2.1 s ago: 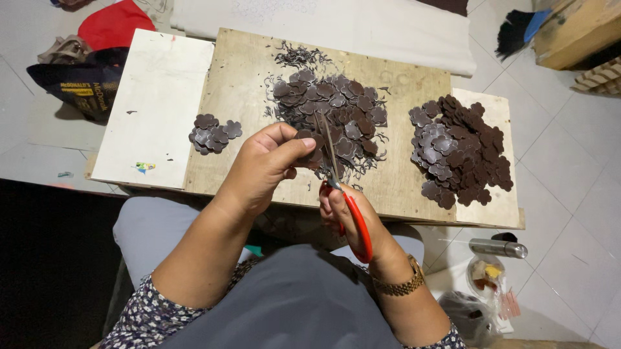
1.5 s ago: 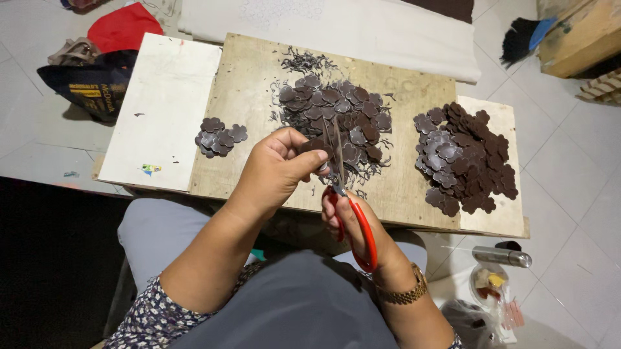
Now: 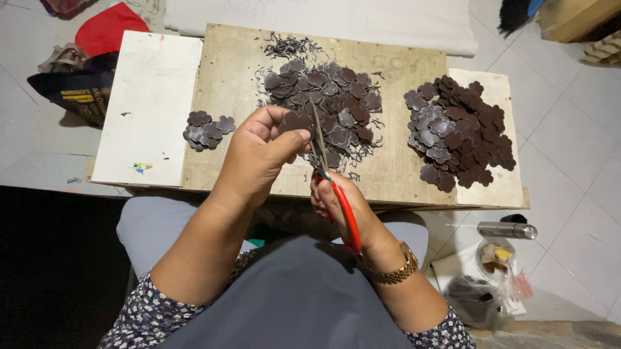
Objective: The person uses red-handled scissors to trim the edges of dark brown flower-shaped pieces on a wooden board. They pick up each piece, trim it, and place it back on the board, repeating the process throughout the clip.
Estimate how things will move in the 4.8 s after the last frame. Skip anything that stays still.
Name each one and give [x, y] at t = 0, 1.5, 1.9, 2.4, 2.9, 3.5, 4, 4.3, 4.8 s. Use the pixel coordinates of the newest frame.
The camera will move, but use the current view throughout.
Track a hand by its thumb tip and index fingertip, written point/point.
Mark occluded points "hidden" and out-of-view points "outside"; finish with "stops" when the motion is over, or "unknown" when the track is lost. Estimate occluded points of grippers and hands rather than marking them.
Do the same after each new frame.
dark brown flower-shaped piece: [298, 128] [301, 125] [299, 123] [298, 128] [297, 128] [305, 139] [311, 144] [312, 141] [316, 141]
left hand: [303, 133]/[299, 123] [308, 134]/[295, 109] [302, 130]/[293, 106] [301, 137]/[290, 110] [299, 137]/[289, 112] [308, 146]/[299, 137] [313, 149]/[308, 144] [313, 144]/[309, 141] [318, 142]/[306, 145]
right hand: [324, 183]/[320, 199] [325, 183]/[319, 200] [327, 184]/[320, 200] [325, 191]/[315, 202] [324, 189]/[314, 201] [329, 193]/[307, 197] [331, 192]/[312, 200] [335, 196]/[313, 207] [329, 179]/[318, 194]

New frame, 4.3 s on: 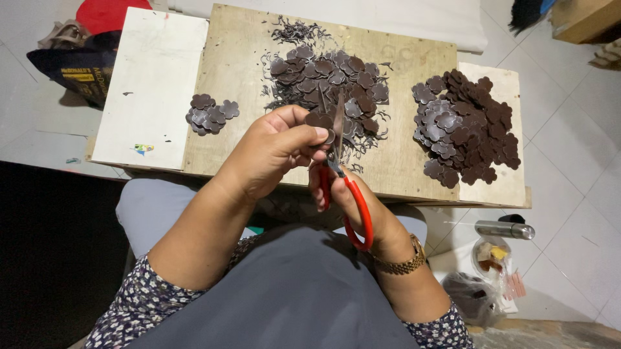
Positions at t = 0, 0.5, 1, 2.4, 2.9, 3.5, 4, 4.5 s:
red-handled scissors: [338, 170] [337, 163] [335, 162] [331, 164] [332, 164] [331, 162] [327, 162] [328, 167]
dark brown flower-shaped piece: [319, 127] [323, 127] [318, 126] [314, 126] [316, 125] [307, 122] [302, 113] [304, 115]
left hand: [321, 130]/[316, 128] [325, 129]/[313, 132] [320, 128]/[309, 128] [315, 120]/[314, 127] [316, 121]/[314, 128] [311, 117]/[311, 121] [307, 114]/[307, 118] [307, 119]/[308, 122]
right hand: [342, 184]/[317, 195] [335, 167]/[322, 183] [335, 168]/[324, 187] [331, 172]/[310, 183] [334, 169]/[312, 185] [334, 170]/[321, 188] [331, 170]/[323, 191] [328, 176]/[319, 192]

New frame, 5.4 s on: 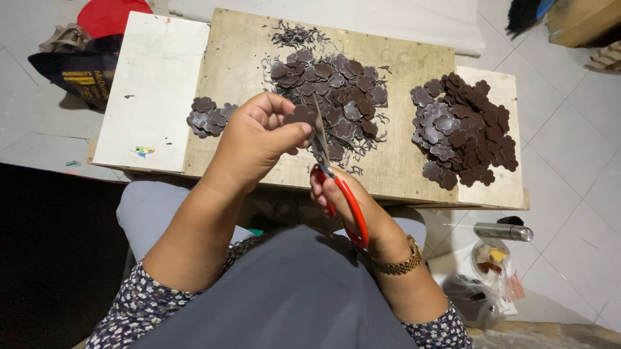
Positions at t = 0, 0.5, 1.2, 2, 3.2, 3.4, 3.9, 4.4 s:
dark brown flower-shaped piece: [301, 120] [298, 121] [301, 122] [308, 124] [317, 132] [313, 131] [305, 120] [303, 123]
left hand: [305, 125]/[298, 113] [303, 127]/[285, 109] [303, 126]/[286, 111] [308, 125]/[301, 120] [316, 129]/[311, 134] [312, 126]/[310, 129] [302, 121]/[298, 121] [298, 115]/[299, 116]
right hand: [327, 182]/[312, 189] [326, 181]/[315, 191] [324, 186]/[313, 189] [332, 189]/[309, 187] [333, 167]/[320, 188] stops

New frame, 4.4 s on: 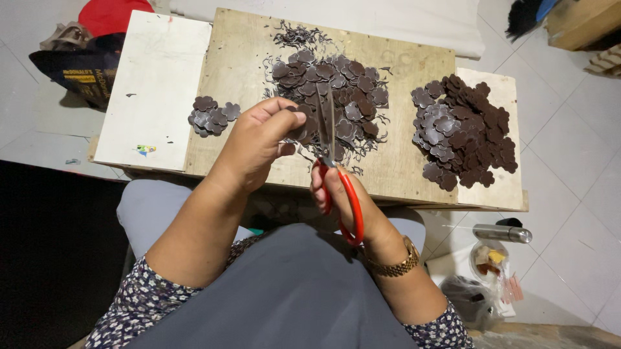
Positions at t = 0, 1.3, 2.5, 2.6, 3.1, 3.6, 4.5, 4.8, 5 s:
left hand: [300, 115]/[301, 116] [310, 120]/[302, 111] [302, 120]/[293, 106] [301, 118]/[292, 106] [302, 124]/[289, 105] [302, 121]/[286, 105] [303, 125]/[286, 110] stops
right hand: [331, 170]/[316, 190] [327, 176]/[310, 192] [328, 173]/[321, 197] [329, 174]/[321, 197] [324, 180]/[312, 191] [326, 178]/[316, 194] [323, 183]/[314, 190] stops

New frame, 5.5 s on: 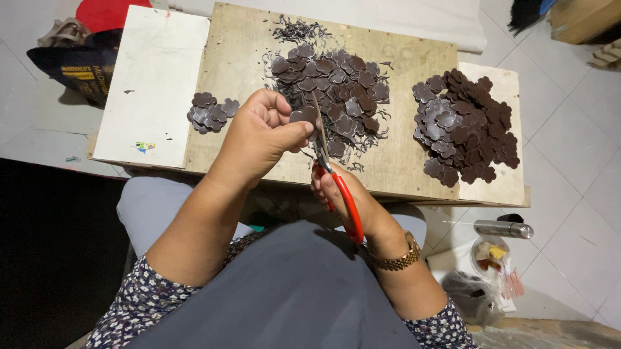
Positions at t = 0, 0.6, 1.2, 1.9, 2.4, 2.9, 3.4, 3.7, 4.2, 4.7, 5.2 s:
red-handled scissors: [327, 167] [329, 171] [333, 168] [337, 161] [338, 166] [336, 163] [334, 160] [332, 159] [354, 150] [352, 152] [348, 141]
dark brown flower-shaped piece: [304, 119] [309, 126] [320, 133] [325, 133] [323, 133] [320, 133] [314, 128] [306, 122] [294, 121] [253, 118] [214, 115]
left hand: [307, 122]/[289, 109] [309, 128]/[300, 120] [318, 131]/[316, 133] [325, 132]/[319, 136] [319, 132]/[319, 135] [318, 129]/[315, 132] [314, 127]/[311, 127] [304, 122]/[305, 120] [288, 110]/[293, 113] [231, 104]/[178, 82] [320, 159]/[274, 93]
right hand: [324, 178]/[315, 186] [328, 183]/[313, 188] [339, 184]/[313, 193] [338, 169]/[319, 179] [344, 181]/[313, 182] [339, 171]/[320, 183] [337, 168]/[324, 185] [330, 167]/[324, 187] [343, 150]/[340, 171] [338, 151]/[340, 171] [333, 148]/[351, 158]

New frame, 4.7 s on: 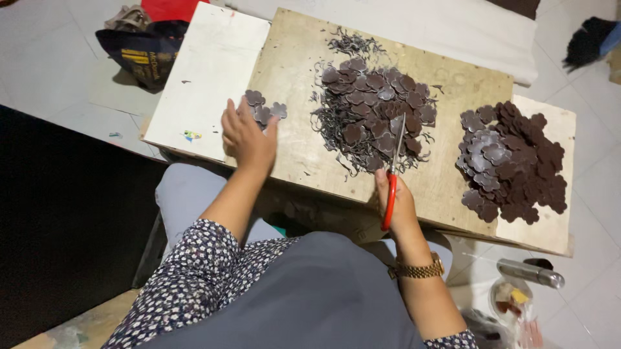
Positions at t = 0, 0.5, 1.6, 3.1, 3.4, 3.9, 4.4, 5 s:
red-handled scissors: [394, 172] [390, 160] [408, 143] [375, 103] [407, 107] [448, 128] [483, 143] [427, 162]
dark brown flower-shaped piece: [301, 124] [264, 115] stops
dark brown squarish piece: hidden hidden hidden hidden hidden [392, 132] [409, 141] [390, 121]
left hand: [283, 108]/[238, 81] [361, 174]/[326, 103] [369, 136]/[366, 84] [386, 148]/[382, 143] [381, 116]/[374, 113] [365, 105]/[382, 118] [387, 134]/[399, 114] [384, 119]/[387, 114]
right hand: [379, 169]/[378, 189] [374, 165]/[391, 177] [397, 141]/[416, 137] [387, 111]/[394, 95] [397, 124]/[412, 111] [405, 136]/[417, 138] [423, 147]/[439, 150] [395, 171]/[397, 169]

